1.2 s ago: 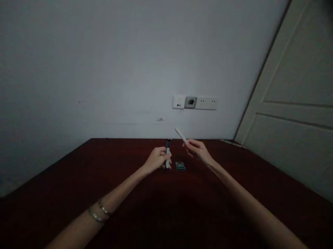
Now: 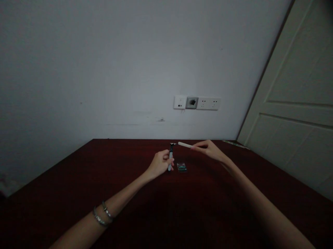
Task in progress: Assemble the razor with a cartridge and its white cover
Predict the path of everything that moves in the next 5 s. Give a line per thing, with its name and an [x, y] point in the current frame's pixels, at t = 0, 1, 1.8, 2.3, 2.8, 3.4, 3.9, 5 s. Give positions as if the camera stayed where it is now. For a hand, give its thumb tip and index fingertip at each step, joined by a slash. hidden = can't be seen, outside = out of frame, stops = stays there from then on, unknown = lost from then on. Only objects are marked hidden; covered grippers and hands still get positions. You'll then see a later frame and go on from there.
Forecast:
white toothbrush: [194, 147] [187, 148] [180, 165] [186, 164] [184, 173] [193, 162] [190, 167] [179, 147]
left hand: [174, 160]/[173, 160] [176, 160]/[174, 160] [176, 157]/[174, 156] [177, 159]/[175, 159] [178, 162]/[177, 162] [165, 154]/[173, 152] [164, 154]/[172, 153] [169, 157]/[169, 155]
right hand: [191, 149]/[189, 151] [186, 149]/[183, 151] [181, 161]/[181, 170] [184, 163]/[183, 170] [183, 168]/[182, 177] [192, 164]/[197, 171] [190, 167]/[192, 172] [179, 147]/[179, 149]

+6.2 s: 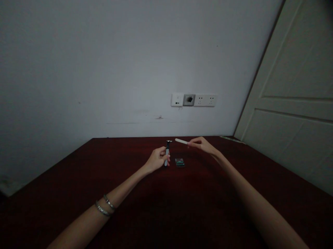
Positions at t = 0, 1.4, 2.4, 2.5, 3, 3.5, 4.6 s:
razor handle with gray grip: [167, 153] [170, 152] [171, 154] [170, 155] [166, 149] [171, 155] [173, 157]
white toothbrush: [189, 143] [181, 162] [180, 159] [176, 168] [180, 167] [187, 164] [184, 144]
left hand: [170, 156]/[170, 155] [174, 157]/[172, 155] [174, 157]/[174, 155] [173, 156]/[174, 155] [168, 152]/[170, 152] [166, 156]/[174, 156] [179, 158]/[176, 158]
right hand: [187, 143]/[189, 149] [181, 160]/[177, 165] [178, 161]/[175, 166] [176, 164]/[172, 170] [180, 167]/[176, 171] [185, 165]/[188, 171] [182, 144]/[186, 150]

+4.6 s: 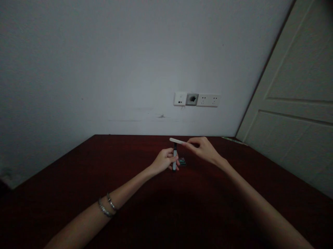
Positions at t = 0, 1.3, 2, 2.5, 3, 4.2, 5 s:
razor handle with gray grip: [175, 156] [166, 145] [168, 148] [167, 149] [169, 145] [169, 148] [170, 148]
white toothbrush: [186, 144] [191, 166] [182, 179] stops
green razor cartridge: hidden [181, 161] [181, 161] [181, 161] [181, 161] [181, 162] [177, 151]
left hand: [180, 157]/[178, 158] [170, 146]/[169, 146] [173, 150]/[171, 150] [171, 151]/[170, 150] [173, 147]/[172, 147] [173, 150]/[172, 149] [174, 152]/[174, 147]
right hand: [185, 144]/[188, 150] [190, 168]/[187, 166] [180, 180]/[176, 180] [180, 181]/[173, 176] [183, 159]/[181, 160] [181, 162]/[181, 163] [178, 152]/[178, 153]

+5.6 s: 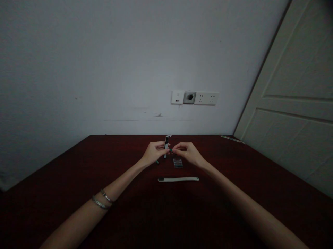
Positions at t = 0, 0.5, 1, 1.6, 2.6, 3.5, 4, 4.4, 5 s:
razor handle with gray grip: [166, 147] [163, 144] [162, 143] [164, 143] [164, 143] [165, 144] [164, 145] [164, 145] [159, 143]
green razor cartridge: [171, 151] [169, 147] [171, 140] [171, 138] [168, 136] [167, 138] [167, 139] [167, 139] [158, 132]
left hand: [171, 151]/[170, 146] [168, 147]/[167, 144] [169, 145]/[168, 143] [169, 152]/[167, 150] [170, 152]/[167, 151] [171, 153]/[166, 154] [170, 151]/[168, 154] [170, 150]/[168, 155] [163, 142]/[164, 141]
right hand: [172, 151]/[172, 152] [175, 154]/[169, 150] [176, 140]/[174, 140] [174, 137]/[174, 137] [172, 136]/[171, 136] [172, 137]/[169, 138] [170, 138]/[169, 140] [170, 138]/[169, 143] [173, 139]/[173, 145]

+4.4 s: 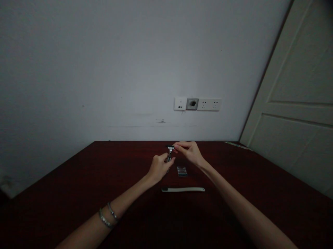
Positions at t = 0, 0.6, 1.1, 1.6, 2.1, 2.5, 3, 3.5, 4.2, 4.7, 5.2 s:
razor handle with gray grip: [169, 156] [164, 154] [163, 157] [166, 169] [166, 171] [166, 173] [169, 174] stops
green razor cartridge: [171, 147] [161, 139] [162, 142] [165, 159] [164, 160] stops
dark green razor cartridge: [160, 170] [160, 170] [160, 170] [160, 170] [160, 170] [160, 168] [160, 166] [172, 161] [174, 165] [175, 156] [175, 157]
left hand: [174, 159]/[172, 163] [167, 149]/[168, 148] [168, 153]/[170, 155] [158, 167]/[156, 165] [162, 174]/[158, 167] [162, 172]/[159, 168] [162, 169]/[160, 164] [171, 165]/[173, 156] [174, 170]/[176, 161] [173, 162]/[172, 158] [171, 160]/[173, 165]
right hand: [175, 146]/[173, 151] [178, 147]/[177, 153] [166, 165]/[168, 168] [167, 176]/[171, 175] [168, 178]/[171, 177] [168, 171]/[174, 174] [181, 161]/[184, 164] [178, 162]/[176, 161] [177, 162]/[176, 165] [178, 154]/[177, 156] [177, 155]/[175, 157]

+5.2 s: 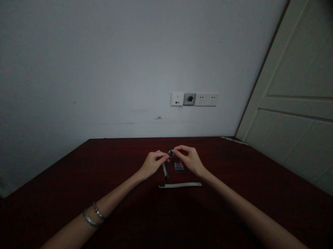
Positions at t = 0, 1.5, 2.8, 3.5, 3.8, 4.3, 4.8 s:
razor handle with gray grip: [164, 169] [164, 169] [164, 169] [164, 169] [159, 168] [171, 161] [219, 164]
green razor cartridge: [160, 158] [160, 158] [160, 158] [160, 158] [160, 158] [169, 148] [208, 153]
dark green razor cartridge: [171, 153] [178, 164] [177, 166] hidden hidden hidden [178, 165]
left hand: [168, 156]/[170, 161] [178, 175]/[177, 162] [177, 173]/[177, 162] [163, 151]/[164, 143] [154, 153]/[155, 147] [158, 154]/[161, 150] [177, 174]/[176, 159]
right hand: [174, 151]/[172, 153] [181, 163]/[181, 163] [180, 166]/[179, 166] [168, 164]/[169, 162] [161, 166]/[163, 165] [173, 156]/[174, 156] [213, 161]/[215, 163]

